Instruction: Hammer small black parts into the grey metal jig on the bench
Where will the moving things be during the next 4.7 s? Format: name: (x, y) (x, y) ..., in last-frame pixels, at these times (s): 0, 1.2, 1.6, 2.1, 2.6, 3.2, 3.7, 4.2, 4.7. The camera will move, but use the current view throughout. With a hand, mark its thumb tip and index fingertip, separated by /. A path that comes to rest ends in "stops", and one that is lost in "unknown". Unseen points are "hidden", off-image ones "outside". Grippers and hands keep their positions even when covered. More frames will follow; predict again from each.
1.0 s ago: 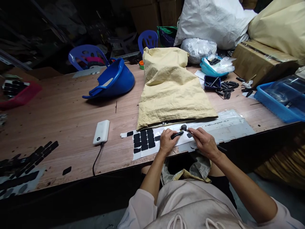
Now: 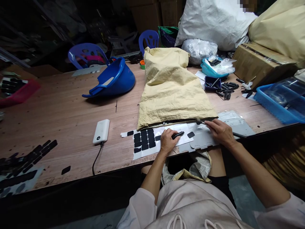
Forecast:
small mallet with black handle: (220, 129) (221, 125) (221, 125) (221, 124) (221, 124) (221, 125) (205, 137) (199, 139) (202, 139)
left hand: (178, 136)/(178, 134) (184, 164)/(184, 163) (159, 124)/(159, 120) (164, 119)/(162, 119) (172, 135)/(172, 134) (177, 137)/(177, 134) stops
right hand: (206, 126)/(202, 122) (210, 123)/(209, 121) (210, 124)/(209, 121) (210, 123)/(209, 121) (210, 123)/(209, 121) (210, 123)/(209, 123) (195, 134)/(190, 129) (191, 138)/(181, 131) (193, 137)/(186, 133)

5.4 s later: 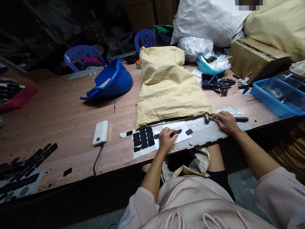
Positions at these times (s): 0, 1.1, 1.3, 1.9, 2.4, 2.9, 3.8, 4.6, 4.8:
small mallet with black handle: (225, 119) (224, 119) (225, 119) (225, 120) (224, 120) (225, 119) (199, 135) (219, 125) (224, 121)
slim black plastic part: hidden hidden hidden hidden (181, 124) (180, 132) stops
left hand: (176, 134)/(177, 131) (183, 164)/(183, 158) (185, 144)/(186, 146) (185, 112)/(183, 113) (180, 128)/(180, 126) (178, 135)/(178, 133) stops
right hand: (215, 118)/(212, 117) (214, 119)/(213, 118) (214, 120)/(213, 118) (213, 120)/(213, 118) (213, 120)/(212, 118) (214, 119)/(213, 118) (191, 133)/(182, 128) (206, 121)/(202, 118) (212, 119)/(209, 118)

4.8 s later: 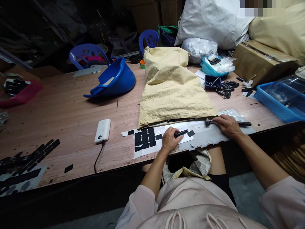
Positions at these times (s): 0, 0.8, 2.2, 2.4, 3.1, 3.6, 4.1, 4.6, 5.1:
small mallet with black handle: (227, 123) (227, 122) (227, 122) (226, 122) (228, 124) (200, 135) (202, 138) (221, 124) (221, 123)
slim black plastic part: hidden hidden hidden (175, 125) (179, 134) (178, 133) (178, 133) (179, 133) (182, 140)
left hand: (181, 136)/(180, 134) (178, 164)/(178, 164) (176, 120)/(175, 119) (174, 128)/(174, 126) (178, 136)/(178, 133) (179, 136)/(178, 134) (179, 135)/(179, 133) (178, 136)/(178, 133) (182, 142)/(182, 140)
right hand: (215, 122)/(212, 120) (216, 121)/(214, 119) (215, 122)/(214, 120) (215, 121)/(214, 120) (215, 122)/(213, 121) (189, 133)/(182, 129) (192, 134)/(185, 130) (208, 123)/(205, 122) (211, 122)/(209, 121)

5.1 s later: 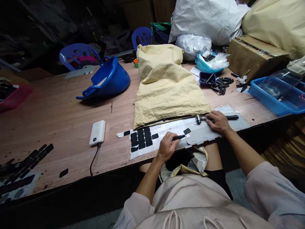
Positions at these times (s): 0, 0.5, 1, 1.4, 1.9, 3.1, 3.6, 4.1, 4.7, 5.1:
small mallet with black handle: (216, 119) (216, 118) (217, 118) (216, 118) (217, 118) (196, 133) (196, 131) (208, 125) (212, 119) (212, 119)
slim black plastic part: hidden hidden hidden hidden hidden (173, 131) (173, 131) (173, 131) (173, 132) (187, 160)
left hand: (178, 140)/(179, 138) (178, 161)/(177, 160) (172, 129)/(173, 129) (166, 115)/(166, 107) (166, 115)/(166, 114) (174, 132)/(174, 130) (175, 132)/(175, 131) (174, 133)/(174, 130) (174, 133)/(174, 132) (186, 162)/(187, 160)
right hand: (206, 119)/(205, 117) (206, 119)/(205, 117) (206, 119)/(205, 118) (206, 119)/(205, 118) (206, 119)/(205, 118) (185, 130)/(180, 127) (186, 129)/(180, 125) (198, 123)/(193, 119) (202, 121)/(200, 119) (202, 121)/(200, 119)

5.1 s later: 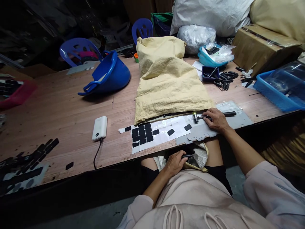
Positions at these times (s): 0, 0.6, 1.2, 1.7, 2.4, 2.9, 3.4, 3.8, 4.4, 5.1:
small mallet with black handle: (214, 116) (214, 116) (214, 116) (214, 117) (214, 116) (215, 116) (215, 116) (218, 117) (196, 128) (208, 123)
left hand: (186, 158)/(187, 156) (183, 160)/(184, 161) (173, 118)/(175, 118) (170, 97)/(172, 95) (176, 101)/(175, 100) (178, 108)/(176, 106) (173, 130)/(173, 128) stops
right hand: (204, 117)/(202, 115) (204, 117)/(202, 115) (204, 117)/(202, 116) (204, 118)/(202, 116) (204, 118)/(203, 116) (204, 117)/(203, 116) (204, 118)/(202, 115) (206, 118)/(204, 117) (188, 127)/(179, 121) (197, 122)/(191, 115)

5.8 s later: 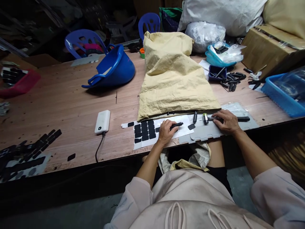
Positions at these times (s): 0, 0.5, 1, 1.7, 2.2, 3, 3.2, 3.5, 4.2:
small mallet with black handle: (225, 119) (225, 119) (225, 119) (226, 120) (218, 121) (203, 126) (203, 128) (215, 121) (222, 115)
slim black plastic part: (195, 117) (195, 117) (195, 117) (180, 122) (180, 124) (180, 124) (180, 124) (180, 125) (187, 141)
left hand: (177, 127)/(177, 125) (181, 153)/(180, 157) (194, 141)/(196, 141) (179, 125)/(179, 123) (179, 127)/(178, 124) (180, 127)/(178, 125) (179, 127)/(178, 125) (179, 127)/(178, 125) (185, 144)/(186, 141)
right hand: (213, 120)/(212, 117) (213, 119)/(212, 117) (213, 120)/(212, 117) (213, 120)/(212, 117) (207, 120)/(204, 119) (192, 125)/(184, 118) (194, 126)/(185, 120) (203, 120)/(199, 116) (211, 116)/(208, 115)

